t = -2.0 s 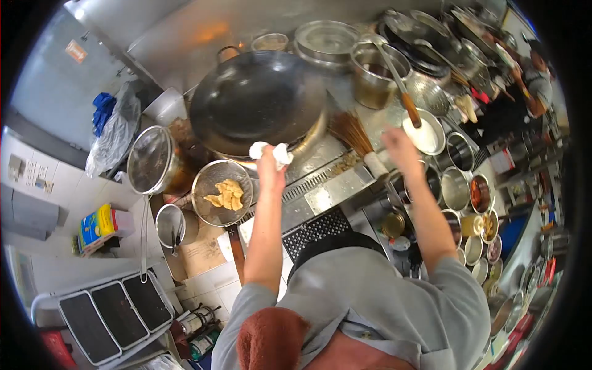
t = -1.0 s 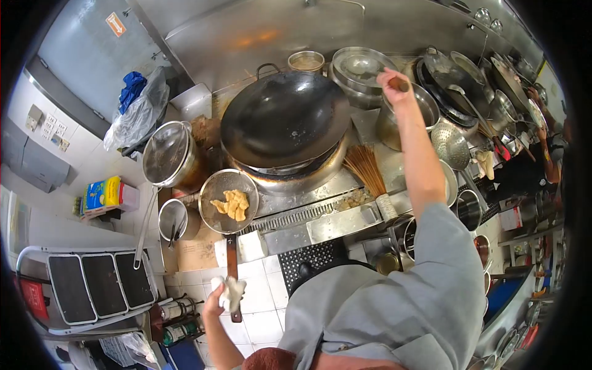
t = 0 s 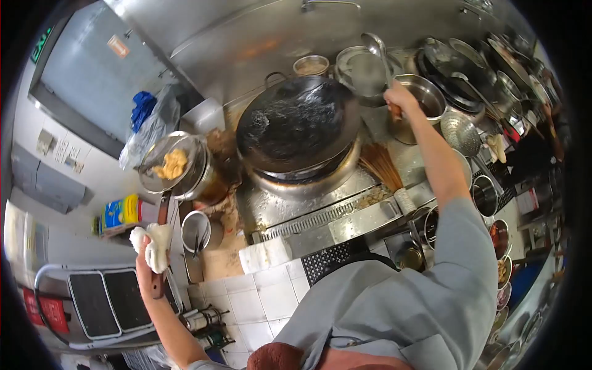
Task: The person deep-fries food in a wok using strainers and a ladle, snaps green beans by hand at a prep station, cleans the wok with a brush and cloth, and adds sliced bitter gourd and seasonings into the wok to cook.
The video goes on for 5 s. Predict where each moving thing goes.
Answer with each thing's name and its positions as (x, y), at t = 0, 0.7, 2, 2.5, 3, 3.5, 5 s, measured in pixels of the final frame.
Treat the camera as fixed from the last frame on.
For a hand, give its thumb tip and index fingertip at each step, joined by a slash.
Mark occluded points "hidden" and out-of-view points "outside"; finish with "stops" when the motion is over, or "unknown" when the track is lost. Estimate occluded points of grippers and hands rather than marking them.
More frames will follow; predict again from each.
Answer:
steel ladle with wooden handle: (385, 67) (377, 101) hidden hidden hidden hidden hidden
white cloth: (154, 244) (162, 246) hidden hidden hidden (384, 277) outside
left hand: (143, 237)/(155, 237) (164, 238)/(165, 235) unknown
right hand: (384, 96)/(385, 92) (402, 104)/(391, 106) unknown

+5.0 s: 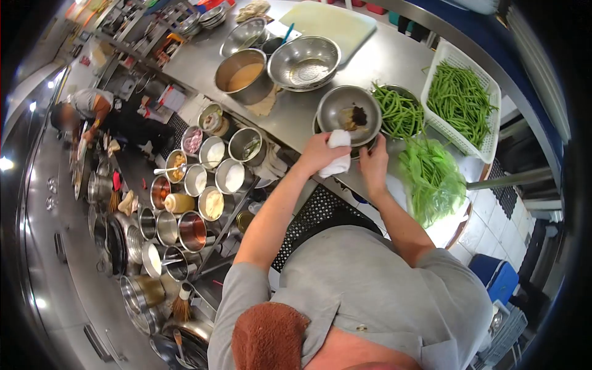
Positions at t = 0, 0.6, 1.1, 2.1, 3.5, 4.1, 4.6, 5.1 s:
steel ladle with wooden handle: hidden hidden hidden outside outside (137, 333) (133, 363) (137, 348)
white cloth: (337, 154) (318, 146) (289, 149) outside outside outside outside (264, 359)
small steel bowl of black beans and aromatics: (349, 115) (323, 103) (284, 115) (273, 129) (273, 129) hidden hidden hidden
steel mixing bowl: (350, 137) (351, 133) (338, 126) (184, 362) outside outside outside (242, 349)
sliced bitter gourd: hidden (351, 137) (338, 129) (196, 347) (194, 358) stops
left hand: (347, 151)/(341, 143) (321, 135)/(318, 132) (292, 137)/(291, 136) outside outside outside outside (254, 358)/(258, 358)
right hand: (364, 145)/(374, 133) (367, 143)/(376, 132) (365, 136)/(370, 138) (192, 295)/(190, 291) (179, 356)/(175, 352) (148, 328)/(148, 324) (128, 342)/(131, 342) (146, 334)/(141, 331)

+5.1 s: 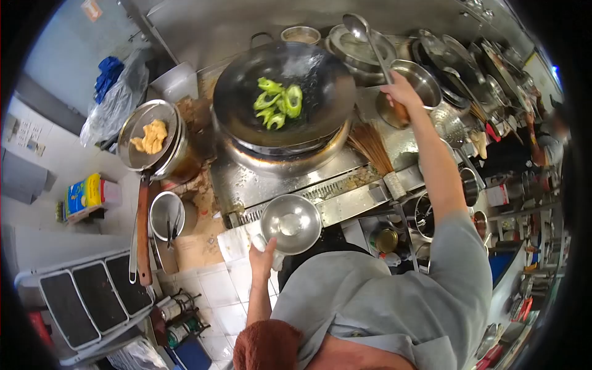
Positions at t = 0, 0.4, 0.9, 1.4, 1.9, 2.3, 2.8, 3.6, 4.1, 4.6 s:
steel ladle with wooden handle: (379, 58) (394, 59) (372, 88) (322, 112) (323, 108) (334, 122) (328, 127) (339, 128) (353, 129) hidden
white cloth: (266, 252) (236, 249) (311, 152) (316, 161) (249, 211) (249, 201) (290, 229) (288, 225) (295, 218) (437, 306)
steel mixing bowl: (290, 225) (291, 226) (291, 226) (291, 226) (291, 226) (293, 230) (340, 245) (329, 229) (352, 237) (436, 361)
left hand: (272, 241)/(266, 235) (250, 244)/(232, 237) (319, 162)/(305, 148) (317, 174)/(306, 150) (259, 224)/(245, 212) (267, 222)/(267, 209) (307, 243)/(304, 233) (297, 230)/(295, 219) (322, 233)/(318, 221) (439, 338)/(448, 329)
right hand: (382, 87)/(384, 74) (404, 63)/(407, 67) (392, 109)/(385, 104) (369, 142)/(348, 115) (357, 145)/(344, 115) (357, 153)/(355, 135) (354, 164)/(348, 140) (362, 184)/(366, 157) (368, 158)/(367, 147) (436, 369)/(441, 367)

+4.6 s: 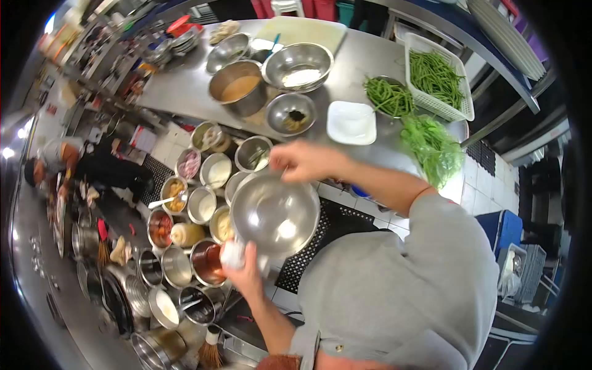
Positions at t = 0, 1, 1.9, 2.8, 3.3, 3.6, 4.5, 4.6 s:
white cloth: (237, 255) (315, 197) (321, 278) outside stops
small steel bowl of black beans and aromatics: (290, 115) (290, 115) (290, 115) (290, 115) (290, 115) (290, 115) (206, 222) (197, 224)
steel mixing bowl: (275, 214) (364, 50) (364, 50) hidden hidden hidden hidden hidden
left hand: (252, 246)/(236, 237) (307, 194)/(306, 174) (321, 307)/(305, 305) outside (298, 325)/(291, 326) (306, 210)/(306, 208) (207, 245)/(206, 241) (199, 248)/(199, 244)
right hand: (287, 178)/(279, 166) (339, 188)/(333, 175) (308, 260)/(295, 259) (327, 257)/(317, 247) (354, 173)/(346, 166) (373, 156)/(364, 149) (229, 105)/(225, 103) (208, 113)/(206, 114)

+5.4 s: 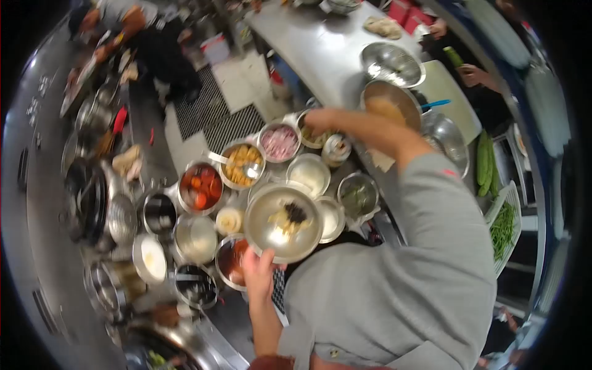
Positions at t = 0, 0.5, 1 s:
small steel bowl of black beans and aromatics: (284, 223) (285, 218) (238, 276)
steel serving spoon: (229, 164) (229, 164) (242, 151)
left hand: (271, 248)/(270, 237) (273, 243)/(273, 238) (238, 299)/(235, 291)
right hand: (316, 133)/(314, 129) (265, 125)/(261, 122) (240, 148)/(242, 146)

